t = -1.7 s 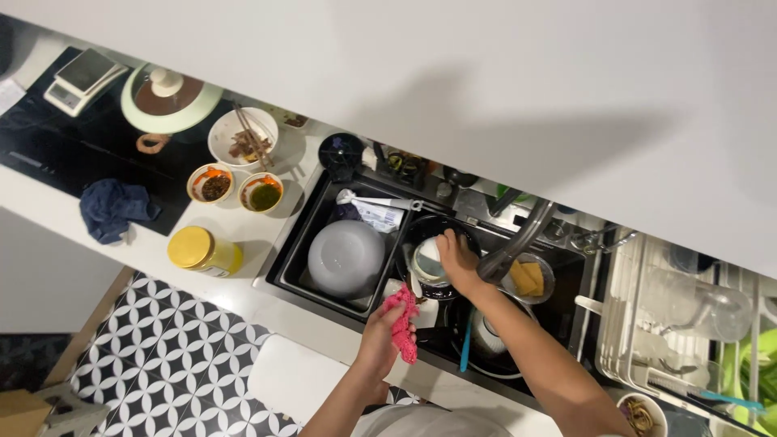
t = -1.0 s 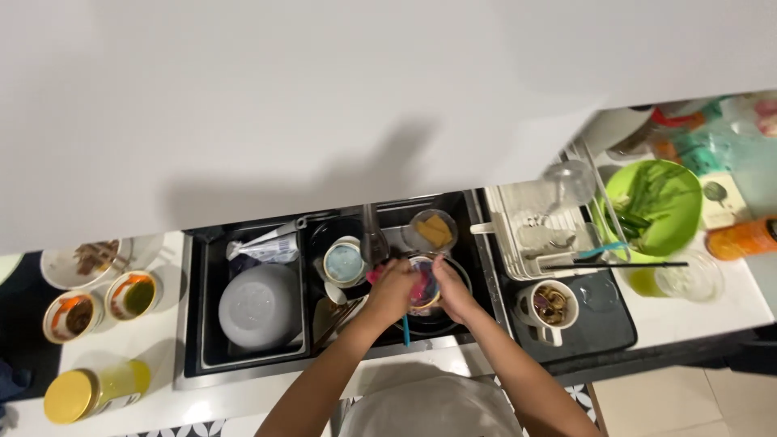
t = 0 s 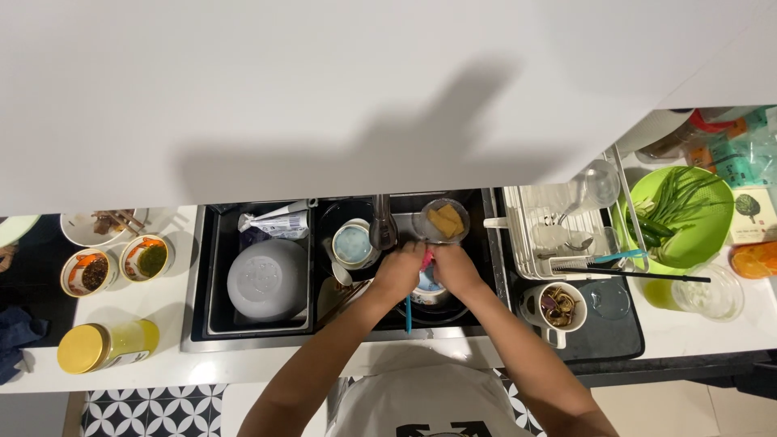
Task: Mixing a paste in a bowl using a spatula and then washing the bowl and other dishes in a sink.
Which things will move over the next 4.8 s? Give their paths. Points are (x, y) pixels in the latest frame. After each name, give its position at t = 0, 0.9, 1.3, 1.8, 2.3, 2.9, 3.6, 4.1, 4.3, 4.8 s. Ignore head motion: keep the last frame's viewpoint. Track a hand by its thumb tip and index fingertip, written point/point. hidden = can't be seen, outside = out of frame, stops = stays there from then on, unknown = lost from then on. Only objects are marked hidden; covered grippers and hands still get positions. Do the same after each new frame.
small white bowl with blue cartoon interior: (429, 279) (430, 246) (425, 260) (417, 262) (401, 280) (418, 273) (410, 275) (414, 278) (414, 270) (408, 249)
pink dishcloth: (426, 259) (444, 267) (419, 229) (394, 255) (340, 250) (341, 270) stops
dark metal faucet spout: (382, 223) (382, 223) (382, 223) (382, 223) (382, 223) (382, 223) (382, 223) (382, 223) (382, 223) (401, 226)
left hand: (411, 271)/(416, 254) (424, 271)/(410, 248) (415, 243)/(420, 253) (413, 243)/(428, 252) (383, 241)/(386, 240) (343, 177)/(357, 174) (348, 169)/(353, 164) (356, 191)/(364, 189) (369, 205)/(370, 204) (411, 243)/(404, 234)
right hand: (437, 261)/(424, 248) (433, 247)/(438, 233) (412, 264)/(407, 257) (413, 258)/(409, 256) (401, 270)/(400, 259) (425, 267)/(427, 257) (417, 270)/(416, 263) (423, 273)/(422, 265) (422, 270)/(421, 255) (408, 239)/(406, 224)

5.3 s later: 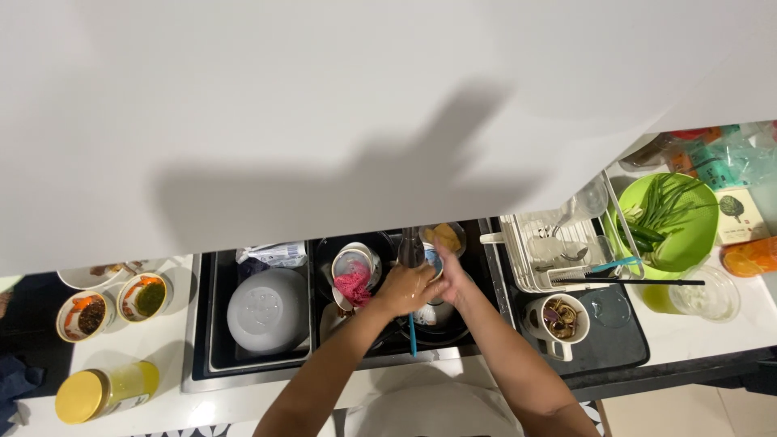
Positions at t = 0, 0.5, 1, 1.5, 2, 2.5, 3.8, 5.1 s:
small white bowl with blue cartoon interior: (426, 263) (394, 270) (429, 277) (419, 265) (433, 259) (428, 266) (428, 273) (432, 267)
left hand: (438, 280)/(431, 275) (386, 267)/(388, 263) (425, 257)/(413, 254) (395, 245)/(406, 252) (439, 278)/(434, 272) (433, 271)/(432, 258) (419, 253)/(415, 251) (435, 283)/(434, 275)
right hand: (434, 238)/(409, 253) (392, 252)/(392, 244) (435, 249)/(429, 254) (424, 251)/(428, 246) (447, 239)/(425, 245) (428, 240)/(407, 254) (432, 242)/(426, 254) (437, 242)/(418, 257)

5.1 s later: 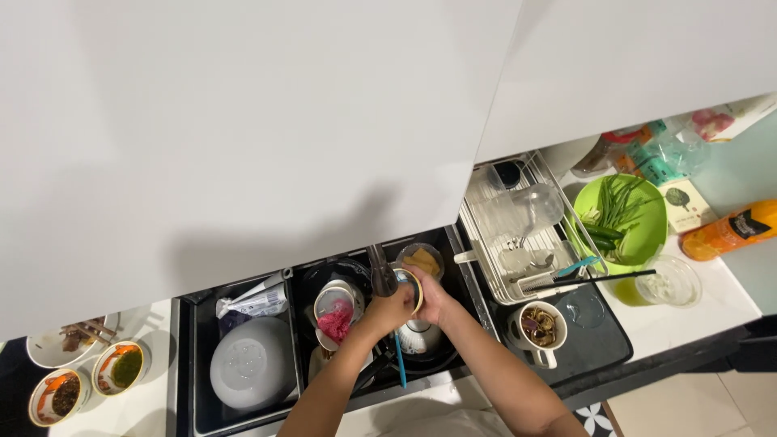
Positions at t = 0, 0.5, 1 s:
small white bowl with blue cartoon interior: (406, 291) (402, 301) (379, 303)
left hand: (410, 306)/(408, 299) (407, 281)/(407, 288) (361, 291)/(372, 281)
right hand: (407, 266)/(391, 283) (405, 279)/(393, 283) (364, 296)/(362, 288)

